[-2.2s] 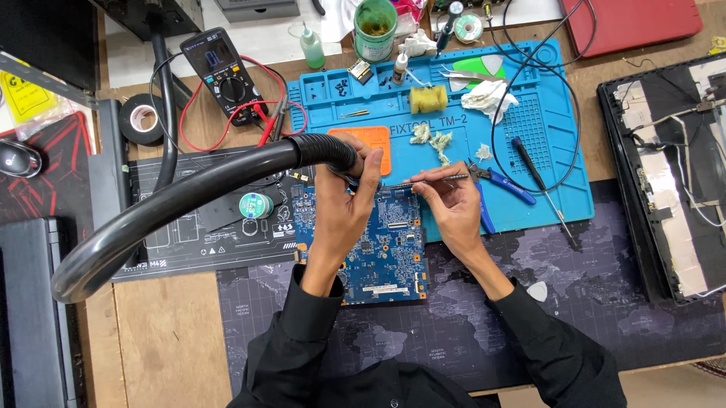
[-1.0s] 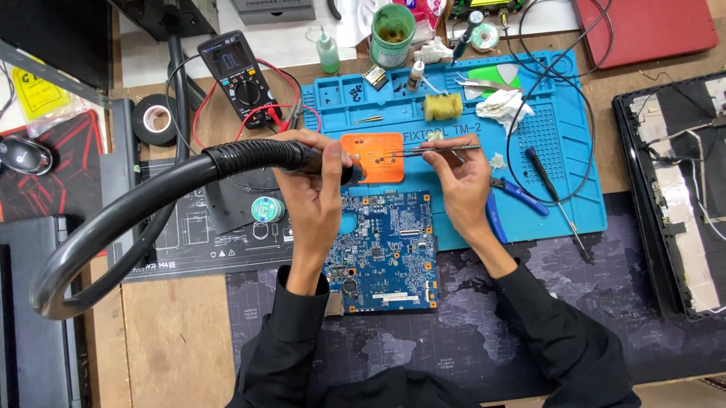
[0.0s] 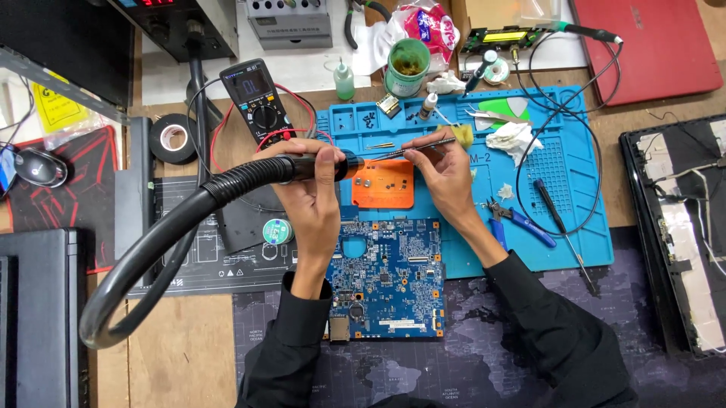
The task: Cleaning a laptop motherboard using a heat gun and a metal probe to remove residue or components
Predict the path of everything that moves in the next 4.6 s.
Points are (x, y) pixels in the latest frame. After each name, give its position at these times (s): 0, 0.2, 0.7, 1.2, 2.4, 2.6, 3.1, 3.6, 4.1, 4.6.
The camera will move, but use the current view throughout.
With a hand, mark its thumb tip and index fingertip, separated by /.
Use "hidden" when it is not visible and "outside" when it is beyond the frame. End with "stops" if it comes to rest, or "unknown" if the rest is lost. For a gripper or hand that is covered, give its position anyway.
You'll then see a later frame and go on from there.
black hot air gun with hose: (293, 168) (293, 168) (293, 174) (331, 195) (358, 189) (357, 189) (355, 189) (354, 190) (343, 195) (288, 181)
metal tweezers: (414, 150) (413, 149) (414, 151) (455, 208) (440, 220) (439, 221) (439, 221) (440, 220) (446, 218) (424, 168)
left hand: (325, 146)/(312, 145) (324, 148)/(314, 148) (324, 155)/(310, 153) (371, 188)/(359, 184) (396, 194)/(387, 186) (395, 195)/(386, 186) (395, 195)/(386, 186) (393, 194)/(385, 186) (383, 193)/(372, 184) (318, 158)/(302, 161)
right hand: (409, 151)/(414, 144) (406, 151)/(412, 145) (408, 152)/(415, 146) (448, 208)/(456, 204) (433, 222)/(442, 217) (431, 222)/(440, 217) (430, 222)/(440, 218) (431, 223)/(440, 217) (437, 220)/(446, 215) (416, 172)/(425, 166)

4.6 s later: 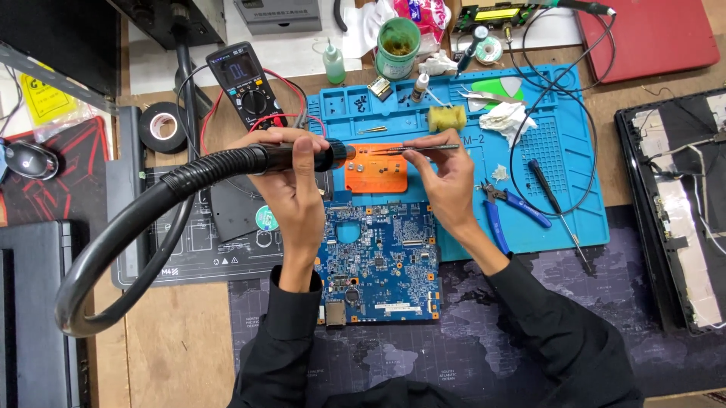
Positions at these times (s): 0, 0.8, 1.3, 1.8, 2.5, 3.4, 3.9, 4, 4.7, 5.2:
black hot air gun with hose: (272, 159) (266, 152) (296, 174) (331, 180) (329, 181) (301, 181) (270, 167) (271, 167) (270, 168) (292, 189)
metal tweezers: (415, 148) (401, 141) (450, 200) (434, 209) (433, 209) (449, 191) (412, 144) (409, 145) (405, 143) (450, 193)
left hand: (303, 135)/(286, 138) (297, 134)/(282, 136) (331, 161)/(316, 160) (375, 174)/(361, 168) (371, 175)/(357, 167) (337, 166)/(322, 162) (298, 144)/(285, 148) (298, 146)/(282, 147) (297, 146)/(284, 147) (328, 170)/(312, 171)
right hand: (407, 153)/(416, 147) (394, 141)/(400, 137) (439, 200)/(446, 197) (425, 211)/(435, 209) (422, 211)/(432, 208) (441, 190)/(450, 186) (405, 150)/(412, 143) (402, 149)/(409, 141) (398, 146)/(407, 139) (441, 194)/(448, 189)

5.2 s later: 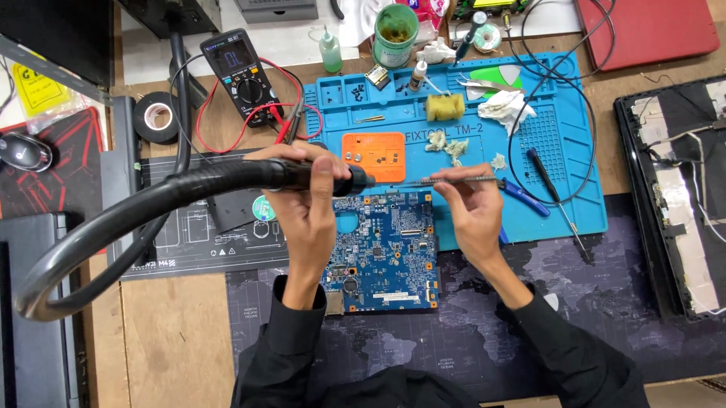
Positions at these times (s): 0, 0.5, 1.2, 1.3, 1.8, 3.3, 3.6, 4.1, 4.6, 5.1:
black hot air gun with hose: (288, 175) (331, 177) (329, 176) (330, 176) (331, 174) (287, 171) (264, 161) (260, 155) (283, 176) (321, 177)
metal tweezers: (448, 181) (438, 199) (431, 201) (432, 201) (430, 203) (434, 171) (404, 135) (397, 133) (438, 188) (429, 200)
left hand: (325, 155)/(308, 156) (376, 173)/(360, 167) (373, 170)/(358, 162) (372, 169)/(359, 161) (376, 169)/(360, 161) (321, 150)/(307, 149) (287, 141)/(267, 139) (283, 137)/(269, 135) (314, 156)/(296, 155) (367, 171)/(350, 165)
right hand: (440, 183)/(446, 178) (430, 201)/(440, 198) (425, 202)/(434, 199) (425, 203)/(434, 200) (423, 204)/(432, 201) (426, 172)/(433, 166) (396, 139)/(404, 132) (390, 135)/(396, 130) (428, 189)/(434, 184) (422, 203)/(431, 200)

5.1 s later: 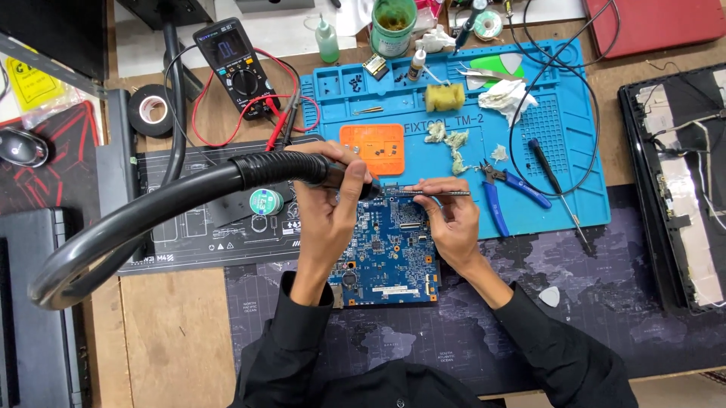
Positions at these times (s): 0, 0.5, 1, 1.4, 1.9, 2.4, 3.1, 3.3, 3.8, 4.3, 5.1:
black hot air gun with hose: (313, 169) (318, 169) (317, 169) (317, 169) (324, 163) (346, 159) stops
metal tweezers: (427, 193) (424, 195) (424, 195) (423, 196) (441, 186) (432, 190) stops
left hand: (360, 162)/(343, 156) (364, 164)/(348, 156) (361, 163)/(345, 155) (361, 162)/(345, 154) (368, 160)/(351, 152) (387, 159)/(376, 150) (387, 165)/(375, 158) (385, 168)/(375, 161) (389, 160)/(380, 153) stops
right hand: (420, 195)/(428, 192) (416, 197)/(424, 194) (416, 197)/(424, 195) (416, 197)/(426, 194) (434, 187)/(443, 183) (423, 193)/(432, 187) (428, 192)/(438, 189) (426, 193)/(436, 190) stops

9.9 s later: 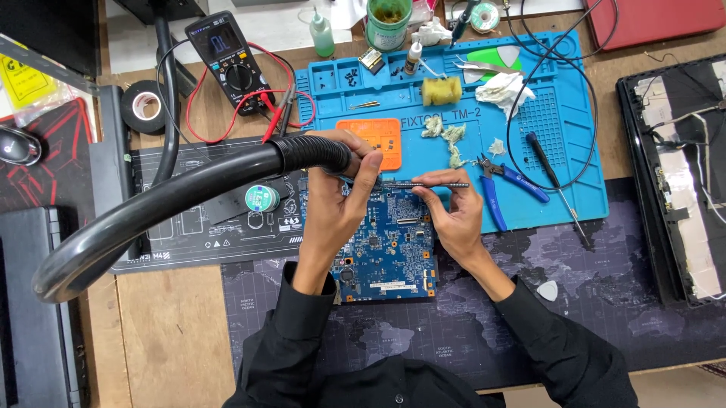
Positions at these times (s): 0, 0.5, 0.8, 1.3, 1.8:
metal tweezers: (425, 185) (426, 184) (424, 184) (424, 185) (440, 182)
right hand: (417, 186)/(426, 183) (417, 186)/(426, 182) (417, 186)/(426, 182) (417, 186)/(426, 182) (433, 180)/(441, 178)

